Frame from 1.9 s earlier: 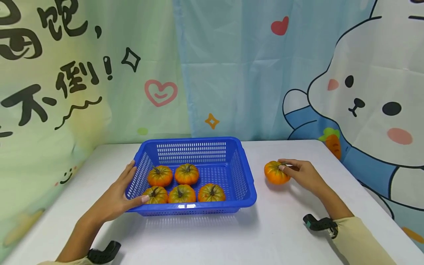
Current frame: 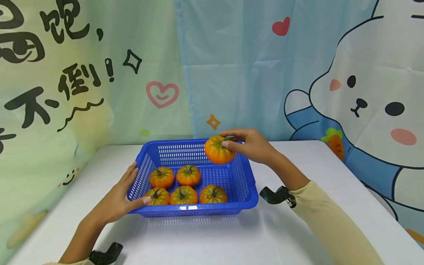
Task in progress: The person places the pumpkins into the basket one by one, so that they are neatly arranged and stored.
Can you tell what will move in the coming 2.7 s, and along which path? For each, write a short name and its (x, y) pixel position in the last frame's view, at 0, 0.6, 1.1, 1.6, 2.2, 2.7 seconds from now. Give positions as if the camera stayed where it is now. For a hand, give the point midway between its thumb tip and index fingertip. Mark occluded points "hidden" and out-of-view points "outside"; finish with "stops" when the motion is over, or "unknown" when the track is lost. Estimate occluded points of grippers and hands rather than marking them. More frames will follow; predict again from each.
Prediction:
small orange pumpkin: (220, 150) (202, 155) (204, 156) (209, 162) (209, 174) (211, 175)
right hand: (227, 140) (207, 145) (209, 146) (212, 153) (212, 164) (217, 168)

